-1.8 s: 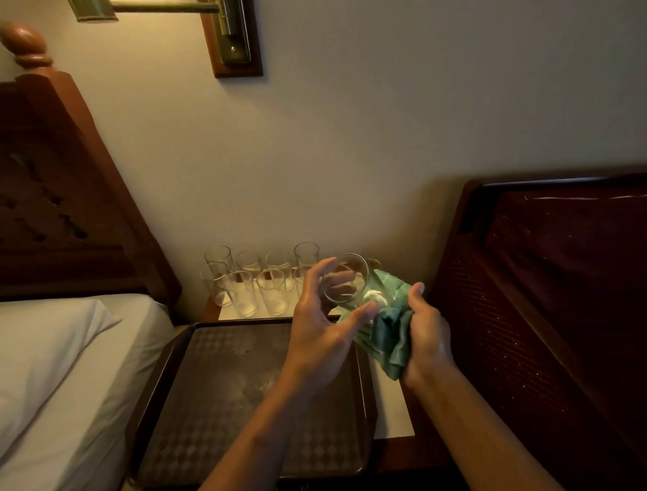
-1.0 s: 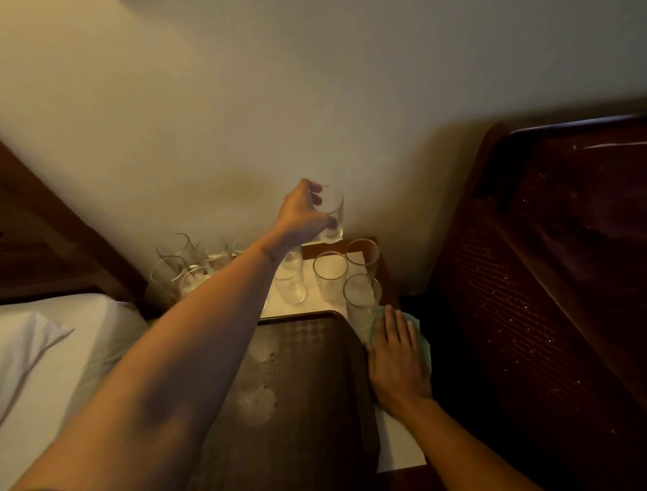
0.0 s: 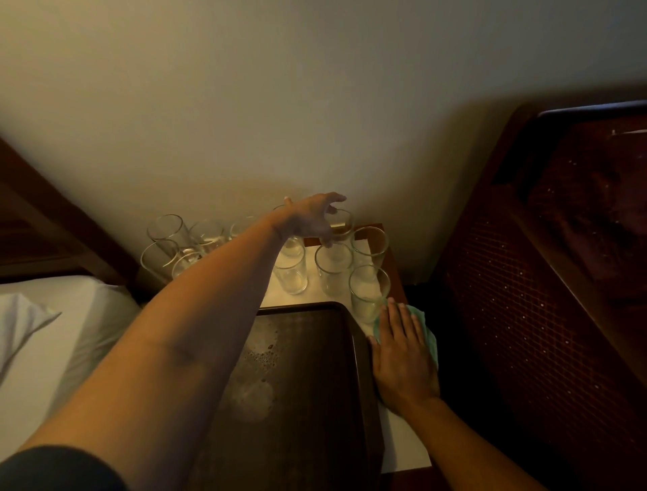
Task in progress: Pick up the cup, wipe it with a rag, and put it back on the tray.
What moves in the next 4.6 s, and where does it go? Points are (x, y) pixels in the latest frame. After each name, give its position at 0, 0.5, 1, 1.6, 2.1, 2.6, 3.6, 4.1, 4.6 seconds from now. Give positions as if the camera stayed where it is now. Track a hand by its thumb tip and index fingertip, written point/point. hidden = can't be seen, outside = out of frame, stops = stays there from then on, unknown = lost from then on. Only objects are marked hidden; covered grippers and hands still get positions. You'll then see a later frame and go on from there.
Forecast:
clear drinking glass: (291, 266) (291, 266) (296, 265) (279, 352) (248, 387) (250, 425) (195, 397) (169, 435) (207, 462)
green rag: (411, 330) (410, 332) (409, 332) (413, 313) (334, 288) (350, 288) (347, 359) (301, 337) (283, 351)
left hand: (333, 246)/(342, 202) (311, 268)/(285, 231) (311, 267)/(289, 232) (287, 334)/(243, 278) (206, 339)/(286, 277) (237, 354)/(293, 300) (256, 399)/(220, 296) (232, 412)/(231, 291) (258, 433)/(257, 317)
right hand: (373, 333)/(385, 303) (372, 334)/(387, 303) (376, 337)/(390, 303) (434, 326)/(433, 290) (324, 291)/(323, 223) (346, 299)/(348, 195) (341, 310)/(319, 320) (276, 337)/(342, 280) (293, 359)/(283, 305)

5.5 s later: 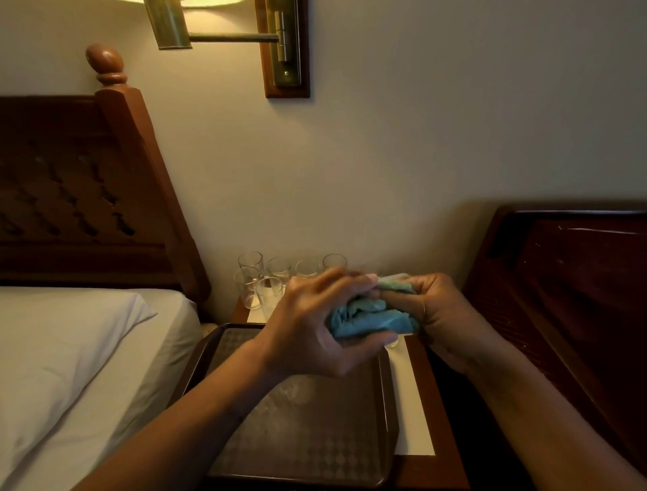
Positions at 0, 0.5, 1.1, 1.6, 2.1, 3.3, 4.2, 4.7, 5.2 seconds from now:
clear drinking glass: (366, 308) (363, 311) (365, 302) (346, 282) (359, 295) (376, 311) (395, 300) (386, 298) (386, 294)
green rag: (371, 312) (365, 315) (379, 299) (375, 273) (395, 275) (395, 292) (411, 281) (405, 282) (401, 276)
left hand: (389, 333)/(374, 278) (362, 280)/(374, 307) (377, 330)/(359, 291) (330, 268)/(357, 274) (342, 278)/(359, 268) (353, 291)/(371, 279) (353, 303)/(380, 296) (357, 316)/(409, 319) (356, 305)/(391, 315)
right hand: (380, 298)/(368, 296) (388, 310)/(372, 295) (392, 284)/(374, 282) (364, 320)/(374, 299) (376, 296)/(397, 252) (414, 285)/(412, 251) (440, 219)/(418, 284) (431, 224)/(416, 281) (430, 219)/(408, 274)

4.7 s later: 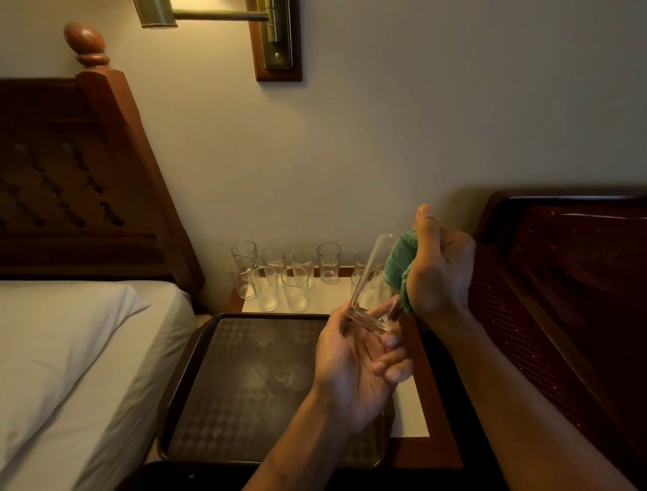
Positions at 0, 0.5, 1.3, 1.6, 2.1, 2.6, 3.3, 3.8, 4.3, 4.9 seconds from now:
clear drinking glass: (382, 283) (382, 279) (395, 276) (375, 278) (367, 273) (369, 280) (352, 287) (348, 268) (333, 278) (324, 282)
green rag: (401, 267) (397, 261) (417, 259) (390, 244) (394, 260) (397, 259) (378, 264) (375, 328) (376, 272) (360, 313)
left hand: (353, 302)/(404, 305) (352, 291)/(387, 300) (363, 295)/(413, 311) (372, 260)/(377, 255) (369, 255)/(372, 254) (370, 257)/(374, 258) (337, 252)/(376, 256) (364, 264)/(335, 232) (337, 263)/(343, 268) (340, 289)/(315, 252)
right hand: (427, 207)/(412, 266) (426, 202)/(404, 259) (441, 198)/(413, 250) (398, 225)/(381, 221) (390, 268)/(402, 231) (389, 273)/(410, 230) (366, 300)/(379, 240) (393, 284)/(349, 281) (362, 311)/(375, 254) (378, 286)/(364, 290)

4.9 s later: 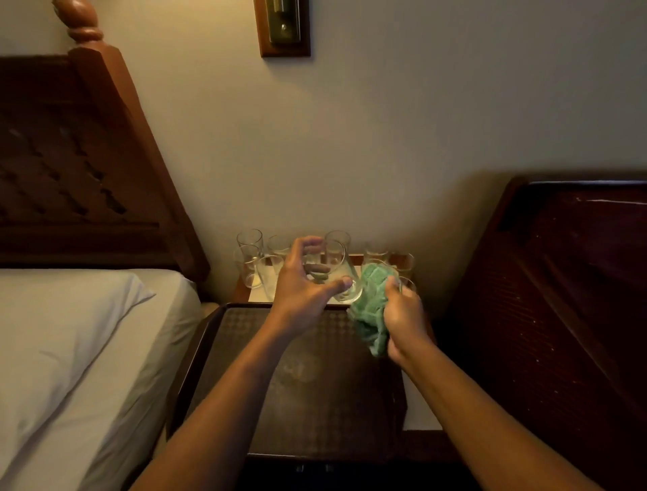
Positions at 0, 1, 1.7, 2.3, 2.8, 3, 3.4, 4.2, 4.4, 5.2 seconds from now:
clear drinking glass: (338, 246) (338, 246) (340, 234) (321, 280) (350, 286) (352, 284) (352, 278) (363, 277) (348, 264) (373, 279)
green rag: (372, 306) (357, 325) (356, 325) (374, 270) (373, 268) (376, 279) (370, 289) (387, 261) (369, 286) (395, 265)
left hand: (353, 281)/(326, 242) (352, 268)/(339, 240) (351, 236)/(334, 219) (330, 260)/(307, 240) (331, 250)/(357, 252) (324, 244)/(354, 247) (329, 249)/(349, 248) (375, 267)/(365, 244) (344, 241)/(340, 245) (371, 265)/(388, 253)
right hand: (391, 277)/(376, 281) (334, 333)/(346, 311) (337, 337)/(348, 310) (381, 262)/(382, 246) (368, 272)/(381, 232) (363, 279)/(377, 240) (365, 288)/(386, 239) (403, 232)/(380, 223) (380, 270)/(377, 237) (411, 240)/(394, 228)

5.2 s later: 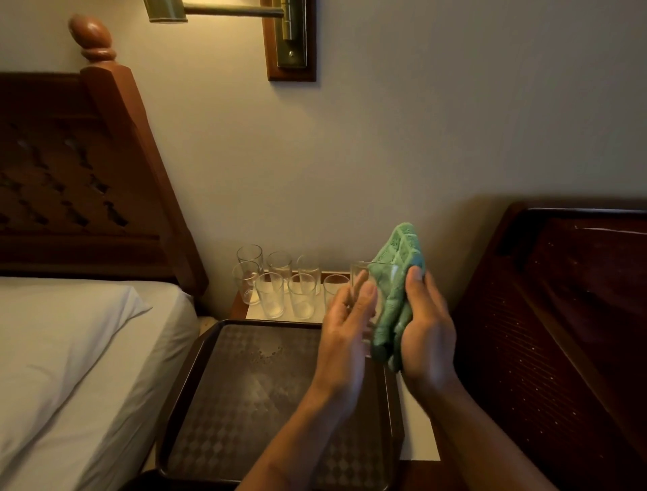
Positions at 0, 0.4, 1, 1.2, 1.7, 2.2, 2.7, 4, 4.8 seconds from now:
clear drinking glass: (373, 307) (376, 306) (369, 293) (361, 286) (366, 284) (368, 286) (367, 273) (337, 286) (353, 291)
green rag: (395, 292) (396, 291) (394, 287) (380, 310) (388, 300) (391, 288) (388, 296) (390, 289) (365, 289)
left hand: (372, 293)/(389, 281) (370, 286)/(390, 277) (369, 270)/(362, 253) (346, 264)/(355, 259) (356, 269)/(363, 255) (353, 276)/(372, 263) (379, 270)/(358, 259) (349, 288)/(340, 263) (361, 305)/(353, 267)
right hand: (412, 268)/(395, 254) (412, 270)/(394, 256) (411, 265)/(397, 245) (391, 291)/(384, 265) (400, 286)/(388, 256) (400, 276)/(405, 236) (380, 300)/(389, 245) (394, 300)/(379, 271) (383, 284)/(372, 278)

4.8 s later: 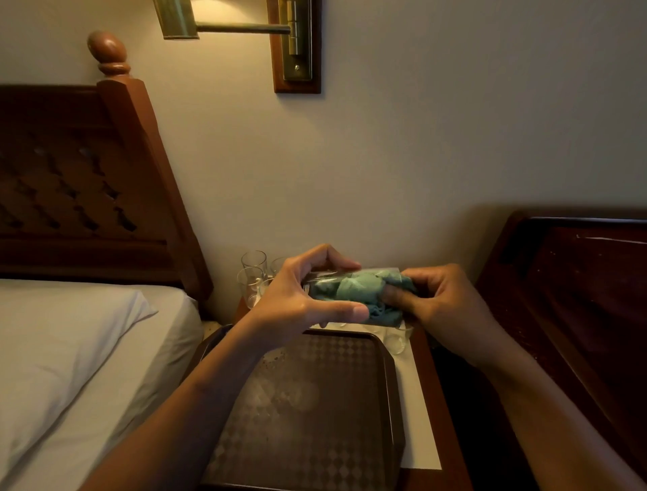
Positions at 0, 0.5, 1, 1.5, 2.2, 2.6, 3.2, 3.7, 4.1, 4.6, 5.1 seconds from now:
clear drinking glass: (354, 297) (357, 302) (356, 296) (371, 296) (353, 284) (337, 285) (372, 293) (395, 289) (389, 286) (395, 283) (396, 284)
green rag: (366, 296) (363, 305) (373, 295) (390, 293) (400, 268) (396, 250) (397, 282) (412, 277) (410, 275) (413, 271) (419, 268)
left hand: (361, 310)/(354, 274) (366, 296)/(356, 293) (360, 294)/(350, 285) (381, 325)/(378, 277) (373, 310)/(352, 266) (345, 278)/(325, 268) (366, 285)/(371, 275) (359, 283)/(383, 286) (359, 292)/(405, 315) (398, 316)/(375, 285) (360, 287)/(416, 317)
right hand: (383, 291)/(372, 285) (381, 306)/(373, 296) (392, 280)/(376, 287) (405, 272)/(384, 291) (427, 243)/(410, 244) (422, 249)/(412, 242) (429, 244)/(397, 275) (440, 228)/(424, 271) (435, 225)/(426, 269) (441, 219)/(428, 266) (444, 212)/(438, 263)

